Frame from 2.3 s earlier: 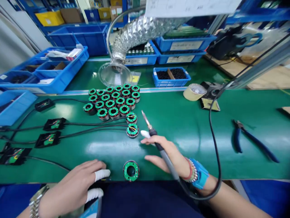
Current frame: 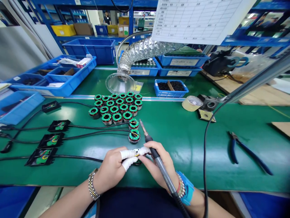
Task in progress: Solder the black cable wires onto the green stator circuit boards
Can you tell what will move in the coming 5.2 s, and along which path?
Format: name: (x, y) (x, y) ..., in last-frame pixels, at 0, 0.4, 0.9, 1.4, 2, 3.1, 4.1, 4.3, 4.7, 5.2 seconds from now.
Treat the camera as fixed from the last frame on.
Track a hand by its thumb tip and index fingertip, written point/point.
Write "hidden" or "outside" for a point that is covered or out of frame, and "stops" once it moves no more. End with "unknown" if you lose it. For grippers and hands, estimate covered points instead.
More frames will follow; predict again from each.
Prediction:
soldering iron: (159, 162) (170, 160) (194, 177) (191, 176) (192, 177) (156, 162) (155, 162) (161, 165) (192, 175) (191, 176)
black controller box with cables: (42, 157) (49, 155) (60, 151) (61, 151) (61, 151) (60, 153) (62, 152) (61, 153) (61, 150) (61, 150)
left hand: (135, 159)/(138, 159) (136, 153)/(137, 157) (139, 154)/(139, 157) stops
right hand: (141, 156)/(144, 147) (152, 154)/(155, 147) (173, 168)/(165, 164) (170, 168)/(163, 164) (172, 169)/(164, 165) (143, 162)/(144, 149) (143, 162)/(143, 148) (146, 163)/(146, 150) (172, 168)/(164, 164) (170, 168)/(162, 165)

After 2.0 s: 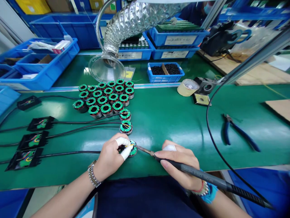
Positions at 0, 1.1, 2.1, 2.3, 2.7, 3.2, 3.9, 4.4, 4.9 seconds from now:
soldering iron: (185, 168) (149, 153) (148, 154) (153, 156) (185, 166) (184, 166) (143, 154) (145, 152) (185, 172)
right hand: (164, 160)/(155, 157) (135, 155)/(135, 141) (135, 154)/(133, 141) (138, 155)/(136, 143) (164, 159)/(156, 156) (162, 160)/(153, 158) (127, 159)/(129, 139) (131, 159)/(131, 140) (168, 164)/(157, 161)

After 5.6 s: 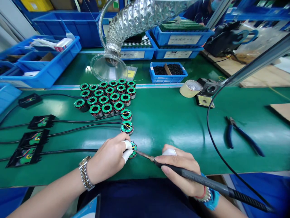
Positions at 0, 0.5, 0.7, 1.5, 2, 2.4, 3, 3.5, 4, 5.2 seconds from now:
soldering iron: (185, 173) (187, 176) (188, 176) (191, 174) (197, 167) (193, 142) (180, 138) (183, 138) (202, 139) (232, 131)
green-topped stator: (132, 150) (133, 150) (132, 150) (132, 149) (132, 150) (134, 151) (133, 152) (133, 151) (133, 151) (128, 142)
left hand: (129, 150)/(131, 152) (129, 149)/(131, 153) (130, 149)/(131, 154) (129, 150)/(130, 153) (129, 150)/(131, 151) (130, 157)/(137, 153) (129, 157)/(135, 154) (129, 156)/(136, 154) (129, 157)/(136, 153) (130, 142)/(132, 119)
right hand: (165, 166)/(155, 162) (170, 169)/(159, 165) (170, 168)/(159, 164) (175, 167)/(164, 162) (181, 161)/(172, 154) (178, 144)/(172, 143) (163, 146)/(159, 146) (170, 143)/(165, 143) (190, 141)/(183, 138) (206, 122)/(205, 120)

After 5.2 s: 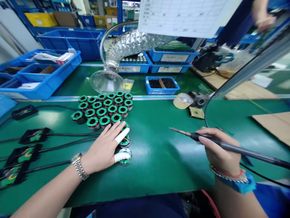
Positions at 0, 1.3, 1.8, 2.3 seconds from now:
green-topped stator: (125, 156) (125, 172) (126, 175) (132, 145)
black controller box with cables: (11, 176) outside outside outside
left hand: (127, 156)/(129, 132) outside/(6, 169) outside/(2, 183) outside
right hand: (197, 136)/(196, 134) (127, 180)/(120, 168) (126, 183)/(120, 174) (130, 152)/(125, 136)

